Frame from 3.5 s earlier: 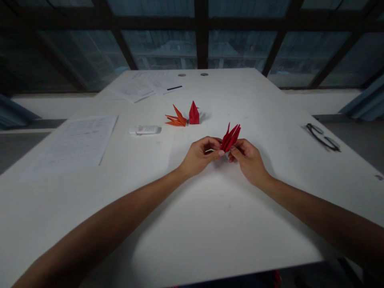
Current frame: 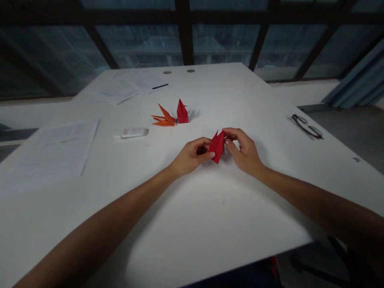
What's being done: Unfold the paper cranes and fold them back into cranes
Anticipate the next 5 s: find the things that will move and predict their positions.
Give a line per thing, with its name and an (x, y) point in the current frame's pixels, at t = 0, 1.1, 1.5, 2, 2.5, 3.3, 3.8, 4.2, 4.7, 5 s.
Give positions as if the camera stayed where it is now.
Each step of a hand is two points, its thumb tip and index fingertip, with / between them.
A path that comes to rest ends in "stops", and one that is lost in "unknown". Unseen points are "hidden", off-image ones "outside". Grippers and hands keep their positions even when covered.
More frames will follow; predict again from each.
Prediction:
left hand: (218, 156)/(217, 149) (212, 155)/(214, 147) (210, 155)/(213, 148) (212, 157)/(214, 152) (208, 159)/(215, 151) (211, 159)/(217, 150) (212, 155)/(215, 148) (211, 155)/(214, 147) (216, 157)/(207, 134) (213, 152)/(209, 141)
right hand: (226, 140)/(222, 131) (228, 142)/(226, 144) (226, 148)/(223, 142) (227, 138)/(225, 139) (223, 148)/(221, 144) (222, 148)/(222, 151) (217, 156)/(221, 155) (219, 151)/(223, 155) (216, 154)/(214, 154) (218, 149)/(215, 156)

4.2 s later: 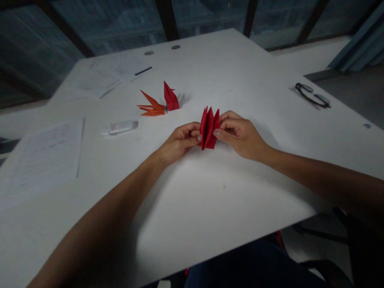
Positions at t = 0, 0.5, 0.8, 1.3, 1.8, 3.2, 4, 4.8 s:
red paper crane: (209, 129) (211, 130) (210, 129) (213, 131) (213, 132) (215, 136) stops
left hand: (205, 140)/(208, 131) (211, 142)/(199, 117) (208, 138)/(201, 125) (210, 140)/(206, 122) (214, 144)/(209, 124) stops
right hand: (213, 135)/(218, 138) (210, 139)/(209, 139) (212, 133)/(210, 141) (219, 122)/(219, 120) (223, 123)/(218, 124) (223, 125)/(220, 125) (217, 123)/(216, 123) (217, 127)/(219, 124)

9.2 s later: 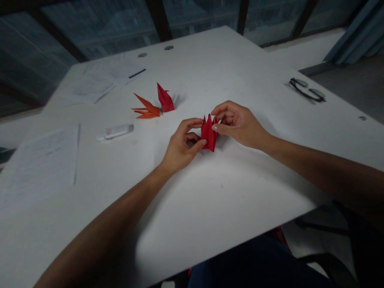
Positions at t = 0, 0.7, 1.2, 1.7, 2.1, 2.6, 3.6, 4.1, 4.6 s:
red paper crane: (209, 134) (209, 133) (208, 133) (209, 133) (209, 134) (209, 135) (208, 147) stops
left hand: (208, 143)/(201, 122) (208, 143)/(200, 121) (208, 142)/(199, 121) (207, 141)/(199, 121) (209, 144)/(201, 122) (208, 145)/(205, 118) (211, 144)/(206, 136) stops
right hand: (213, 130)/(213, 117) (215, 124)/(213, 119) (218, 125)/(213, 117) (216, 127)/(215, 120) (216, 124)/(213, 122) (214, 124)/(213, 122) (210, 138)/(207, 137) stops

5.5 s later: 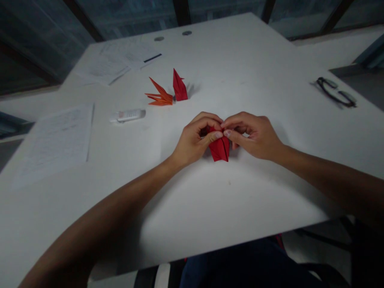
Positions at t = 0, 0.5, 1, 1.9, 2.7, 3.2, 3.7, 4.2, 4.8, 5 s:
red paper crane: (220, 146) (222, 150) (221, 148) (218, 147) (216, 148) (216, 147) (219, 149) (219, 136) (222, 137) (224, 129)
left hand: (226, 136)/(222, 133) (226, 138)/(223, 134) (226, 137)/(222, 133) (222, 133)/(220, 131) (223, 134)/(220, 131) (223, 133)/(222, 131) (226, 138)/(224, 134) (218, 127)/(207, 110) (222, 134)/(213, 115) (220, 131)/(211, 116)
right hand: (225, 136)/(221, 130) (225, 133)/(220, 125) (224, 134)/(224, 131) (225, 135)/(221, 129) (224, 133)/(223, 134) (225, 135)/(221, 132) (226, 134)/(222, 133) (234, 115)/(236, 117) (222, 133)/(225, 131) (224, 128)/(230, 128)

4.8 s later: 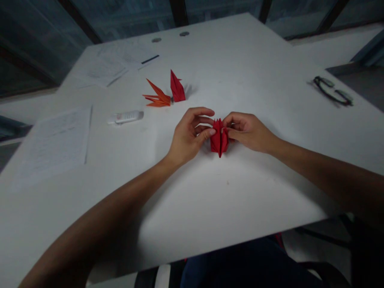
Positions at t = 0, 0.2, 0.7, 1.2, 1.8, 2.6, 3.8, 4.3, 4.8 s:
red paper crane: (219, 137) (221, 130) (221, 132) (220, 131) (208, 116) (222, 121) (219, 118) (218, 118) (219, 121)
left hand: (219, 134)/(210, 115) (217, 131)/(208, 116) (224, 145)/(216, 125) (217, 129)/(210, 124) (190, 109)/(188, 118) (192, 119)/(191, 110) (210, 129)/(207, 126) (207, 128)/(205, 126) (209, 131)/(206, 127)
right hand: (219, 133)/(223, 131) (221, 128)/(227, 128) (223, 131)/(227, 134) (223, 133)/(224, 133) (229, 115)/(238, 118) (235, 113)/(241, 114) (233, 120)/(225, 110) (233, 119)/(226, 111) (232, 116)/(230, 116)

